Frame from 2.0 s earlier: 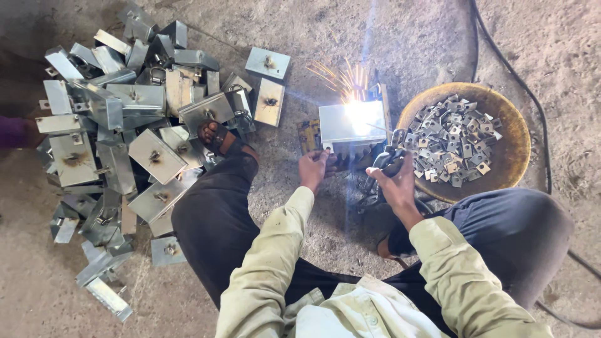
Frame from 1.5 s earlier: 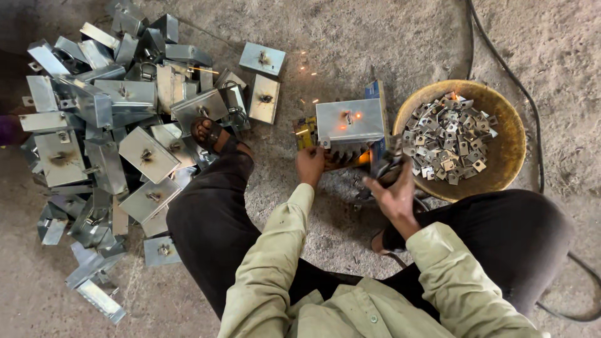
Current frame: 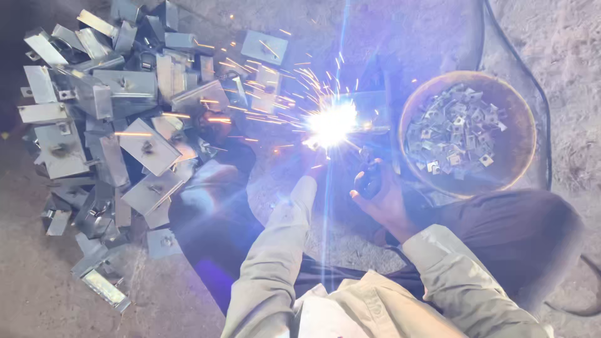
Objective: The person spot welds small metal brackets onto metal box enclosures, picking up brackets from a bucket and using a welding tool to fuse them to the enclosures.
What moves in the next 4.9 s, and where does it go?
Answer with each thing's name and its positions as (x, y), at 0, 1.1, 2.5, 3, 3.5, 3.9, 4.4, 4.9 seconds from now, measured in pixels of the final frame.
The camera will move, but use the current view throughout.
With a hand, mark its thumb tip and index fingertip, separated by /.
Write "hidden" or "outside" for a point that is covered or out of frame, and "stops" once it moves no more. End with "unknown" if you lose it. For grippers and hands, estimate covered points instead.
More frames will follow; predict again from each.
welding electrode holder: (370, 178) (404, 160) (398, 166) (387, 165) (392, 164) (393, 164) (425, 151) (492, 152)
metal box enclosure: (355, 113) (355, 113) (328, 113) (324, 107) (323, 108) (326, 107) (323, 106) (349, 113)
small metal bracket: hidden (324, 141) hidden hidden hidden hidden hidden (379, 99)
left hand: (322, 143)/(322, 143) (317, 143)/(318, 145) (322, 133)/(322, 129) (321, 134)/(318, 129) (324, 135)/(322, 129) (323, 134)/(323, 131) (322, 133)/(323, 132) (365, 133)/(368, 133)
right hand: (353, 194)/(371, 162) (386, 167)/(414, 147) (380, 180)/(412, 151) (375, 178)/(400, 148) (376, 176)/(405, 146) (376, 176)/(404, 143) (405, 158)/(437, 144) (480, 155)/(514, 148)

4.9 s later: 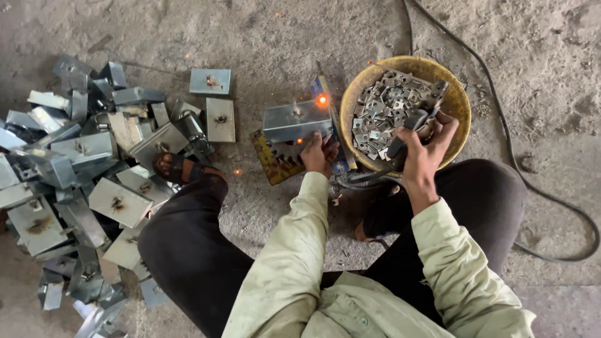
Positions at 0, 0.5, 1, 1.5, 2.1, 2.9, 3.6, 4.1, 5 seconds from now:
welding electrode holder: (413, 124) (434, 117) (447, 115) (435, 111) (340, 145) (445, 120) (434, 112) (331, 171) (322, 188)
small metal bracket: hidden hidden hidden hidden hidden hidden (337, 131) (279, 153) (280, 154)
left hand: (315, 134)/(320, 133) (333, 152)/(330, 157) (362, 143)/(361, 142) (340, 131)/(340, 130) (268, 175)/(260, 172) (379, 149)/(380, 136) (339, 136)/(336, 134) (276, 157)/(281, 156) (274, 157)/(280, 164)
right hand: (403, 130)/(432, 114) (426, 122)/(453, 110) (439, 116)/(462, 111) (424, 118)/(448, 107) (323, 157)/(350, 136) (436, 121)/(471, 108) (423, 114)/(453, 98) (312, 188)/(339, 162) (308, 204)/(326, 172)

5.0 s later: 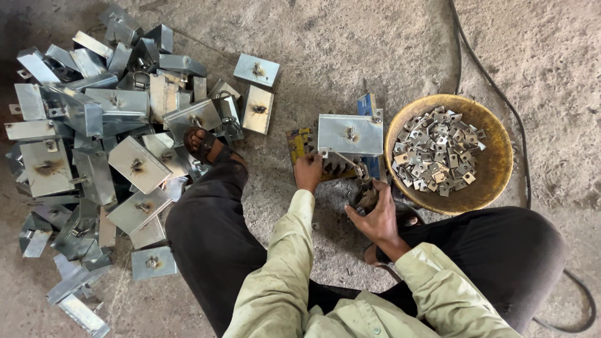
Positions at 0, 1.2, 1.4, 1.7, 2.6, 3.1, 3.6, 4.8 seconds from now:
welding electrode holder: (366, 195) (363, 192) (361, 191) (379, 183) (416, 165) (413, 162) (391, 177) (382, 176)
metal box enclosure: (350, 134) (350, 134) (350, 134) (350, 134) (350, 134) (337, 141) (321, 129) (319, 123)
small metal bracket: (323, 153) (324, 156) (324, 157) (324, 156) (327, 164) (350, 174) (354, 148) hidden
left hand: (319, 154)/(319, 162) (318, 161)/(316, 158) (318, 161)/(317, 156) (320, 155)/(322, 159) (308, 115)/(304, 119) (317, 155)/(314, 147) (315, 149)/(310, 140) (319, 151)/(307, 138)
right hand: (347, 207)/(375, 181) (346, 204)/(365, 178) (346, 204)/(369, 177) (358, 192)/(385, 172) (396, 168)/(432, 156) (394, 166)/(427, 156) (373, 189)/(402, 161) (368, 187)/(389, 161)

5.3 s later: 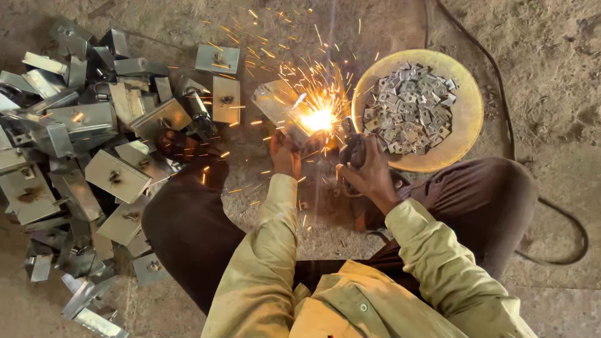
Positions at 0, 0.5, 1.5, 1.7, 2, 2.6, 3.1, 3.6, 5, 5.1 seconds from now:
welding electrode holder: (353, 152) (378, 137) (391, 152) (375, 141) (378, 149) (378, 136) (370, 127) (386, 126) (371, 149) (375, 150)
metal box enclosure: (284, 111) (286, 115) outside stops
metal box enclosure: (126, 218) (126, 218) (126, 218) (126, 218) (126, 218) (121, 245) (125, 242) (236, 269) (99, 98) (157, 69)
left hand: (287, 137)/(279, 128) (289, 140)/(285, 131) outside (96, 48)/(54, 13) (164, 235)/(143, 239) (166, 244)/(128, 239) (148, 258)/(115, 250) (214, 254)/(183, 258) (57, 111)/(71, 90) (108, 54)/(125, 53)
right hand: (340, 167)/(357, 139) (358, 145)/(388, 124) (378, 150)/(405, 133) (366, 139)/(390, 125) (370, 149)/(390, 127) (367, 130)/(379, 110) (364, 120)/(370, 112) (378, 113)/(379, 115) (355, 157)/(382, 136) (360, 157)/(387, 140)

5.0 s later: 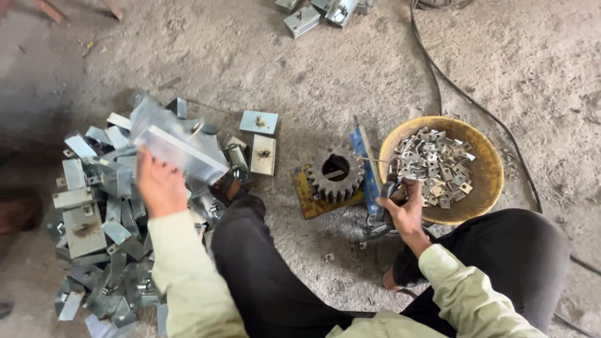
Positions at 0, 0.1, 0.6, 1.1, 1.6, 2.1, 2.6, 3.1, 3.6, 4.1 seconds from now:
welding electrode holder: (393, 191) (397, 192) (404, 185) (401, 184) (399, 186) (417, 178) (385, 193) (365, 198) stops
metal box enclosure: (180, 146) (223, 126) (327, 164) (325, 167) (332, 167) stops
left hand: (144, 157)/(153, 143) (186, 116)/(196, 116) (290, 172)/(301, 168) (302, 185)/(295, 187) (388, 226)/(386, 219) (391, 201)/(392, 190) (320, 198)/(312, 196) (306, 193)/(305, 190) (313, 193)/(317, 195) (311, 190)/(313, 193)
right hand: (379, 198)/(402, 179) (384, 198)/(407, 183) (394, 185)/(416, 176) (386, 184)/(409, 174) (385, 197)/(414, 169) (400, 180)/(425, 166) (368, 201)/(389, 186) (349, 208)/(371, 190) (350, 202)/(372, 186) (349, 207)/(372, 188)

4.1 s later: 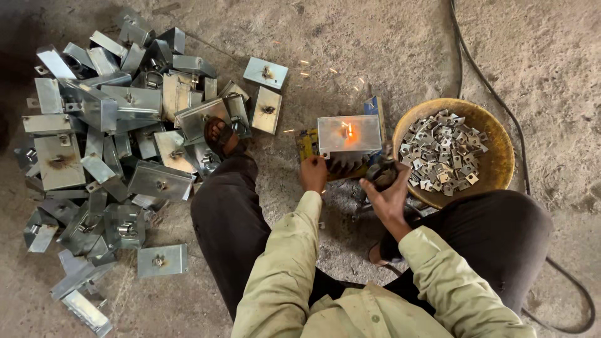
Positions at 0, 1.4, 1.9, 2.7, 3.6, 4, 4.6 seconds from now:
welding electrode holder: (379, 173) (363, 185) (361, 185) (415, 172) (418, 173) (416, 178) (390, 163)
metal box enclosure: (349, 133) (349, 133) (349, 133) (349, 133) (342, 153) (341, 153) (325, 123)
small metal bracket: (325, 155) (324, 158) (323, 158) (316, 156) (354, 180) hidden hidden
left hand: (321, 155)/(322, 159) (323, 162)/(323, 163) (322, 159)/(320, 161) (302, 152)/(304, 158) (315, 160)/(325, 161) (323, 163)/(325, 156) (313, 145)/(313, 139)
right hand: (362, 181)/(390, 165) (347, 195)/(369, 172) (347, 197)/(364, 170) (442, 159)/(422, 154) (440, 158)/(423, 156) (431, 160)/(418, 160) (368, 175)/(403, 144)

